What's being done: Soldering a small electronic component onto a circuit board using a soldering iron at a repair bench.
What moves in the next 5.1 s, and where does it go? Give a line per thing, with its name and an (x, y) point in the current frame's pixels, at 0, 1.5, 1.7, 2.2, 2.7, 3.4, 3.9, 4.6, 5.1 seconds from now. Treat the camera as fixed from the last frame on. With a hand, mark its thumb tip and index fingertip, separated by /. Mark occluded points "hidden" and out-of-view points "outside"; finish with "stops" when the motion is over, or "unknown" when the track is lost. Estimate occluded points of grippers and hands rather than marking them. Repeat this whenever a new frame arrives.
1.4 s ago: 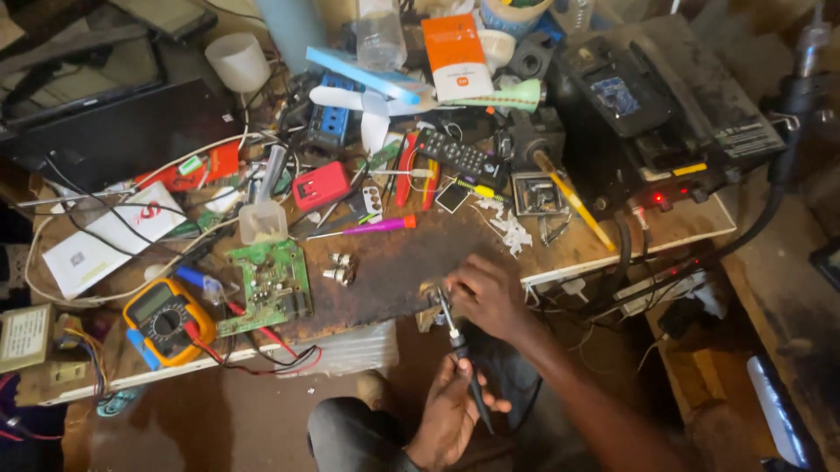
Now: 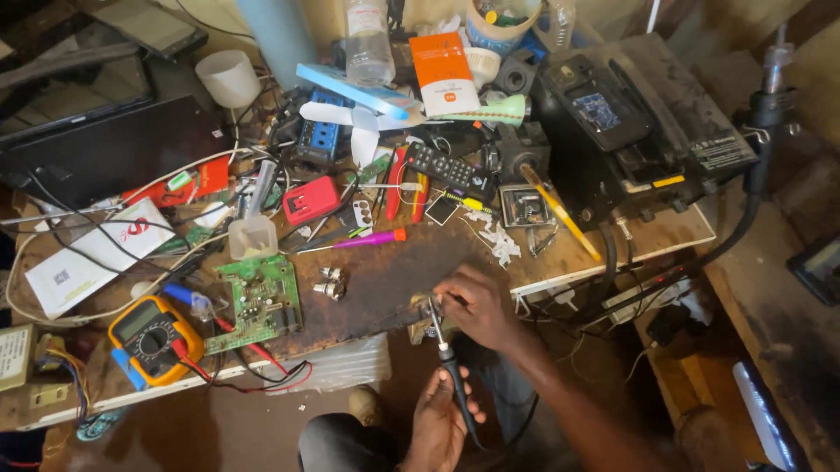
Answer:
left hand: (443, 371)/(465, 372) (447, 369)/(466, 372) (445, 370)/(466, 370) (448, 370)/(466, 366) (460, 373)/(460, 376) (466, 372)/(450, 382) (460, 369)/(455, 378) (458, 371)/(459, 374) (453, 374)/(466, 368)

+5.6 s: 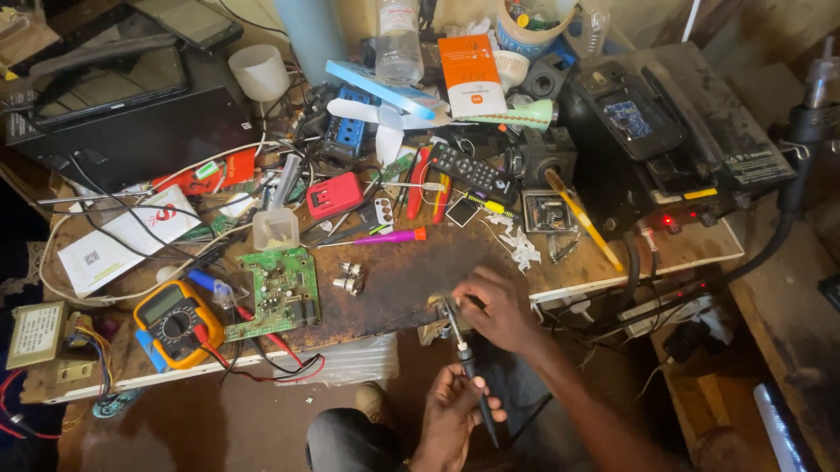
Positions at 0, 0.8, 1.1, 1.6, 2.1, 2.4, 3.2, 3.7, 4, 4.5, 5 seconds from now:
left hand: (479, 379)/(468, 376) (483, 379)/(470, 382) (484, 379)/(486, 385) (489, 385)/(475, 393) (492, 386)/(471, 396) (491, 388)/(472, 398) (492, 381)/(464, 403) (494, 385)/(465, 402) (494, 384)/(463, 403) (494, 385)/(462, 401) (481, 379)/(466, 384)

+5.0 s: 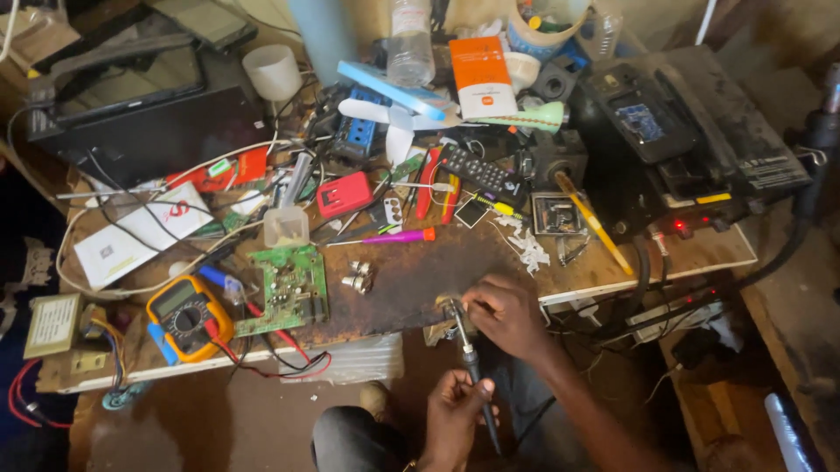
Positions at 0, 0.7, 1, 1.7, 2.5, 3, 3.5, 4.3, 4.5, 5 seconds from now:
black-handled soldering iron: (472, 367) (469, 368) (470, 367) (470, 367) (455, 364) (458, 362) (462, 359) (461, 284) (451, 289) (463, 284)
small brown circuit board with metal connectors: (358, 277) (358, 277) (358, 277) (358, 277) (358, 277) (358, 277) (358, 277) (358, 277) (363, 274) (384, 281)
left hand: (488, 382)/(473, 387) (469, 377)/(484, 375) (467, 376)/(486, 371) (465, 379)/(480, 376) (450, 371)/(463, 369) (453, 375)/(458, 367) (465, 369)/(471, 355) (380, 308)/(367, 283) (373, 293)/(355, 268) (384, 299)/(375, 288)
right hand: (475, 301)/(466, 302) (472, 301)/(468, 306) (475, 301)/(468, 301) (517, 299)/(514, 293) outside (794, 396)/(758, 393) (483, 432)/(502, 359) (454, 296)/(449, 268) (444, 296)/(436, 272) (459, 287)/(449, 267)

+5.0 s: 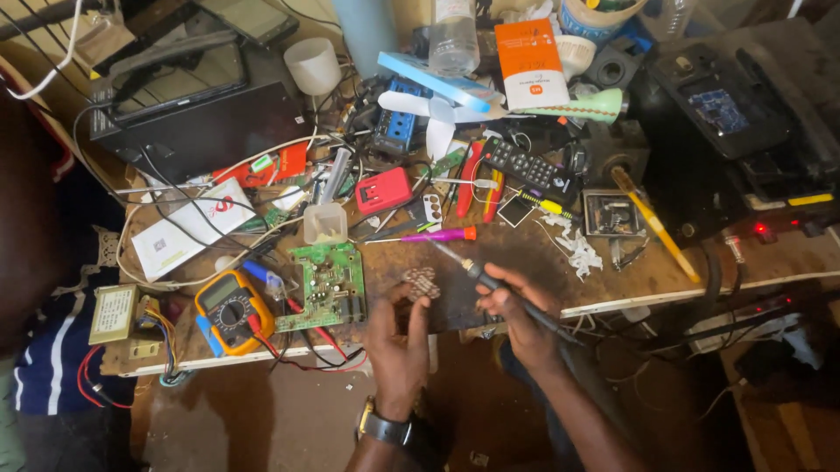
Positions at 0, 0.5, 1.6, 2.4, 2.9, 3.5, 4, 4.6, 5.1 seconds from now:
black-handled soldering iron: (504, 288) (538, 298) (537, 295) (526, 322) (520, 325) (517, 327) stops
small brown circuit board with metal connectors: (420, 282) (432, 295) (440, 292) (435, 296) stops
left hand: (421, 302)/(412, 290) (423, 307)/(421, 297) (427, 309)/(427, 296) (433, 315)/(425, 311) stops
right hand: (500, 292)/(489, 269) (545, 301)/(533, 288) (544, 296)/(532, 285) (523, 331)/(518, 312) (518, 333)/(513, 315) (515, 336)/(511, 317) (514, 336)/(508, 317) stops

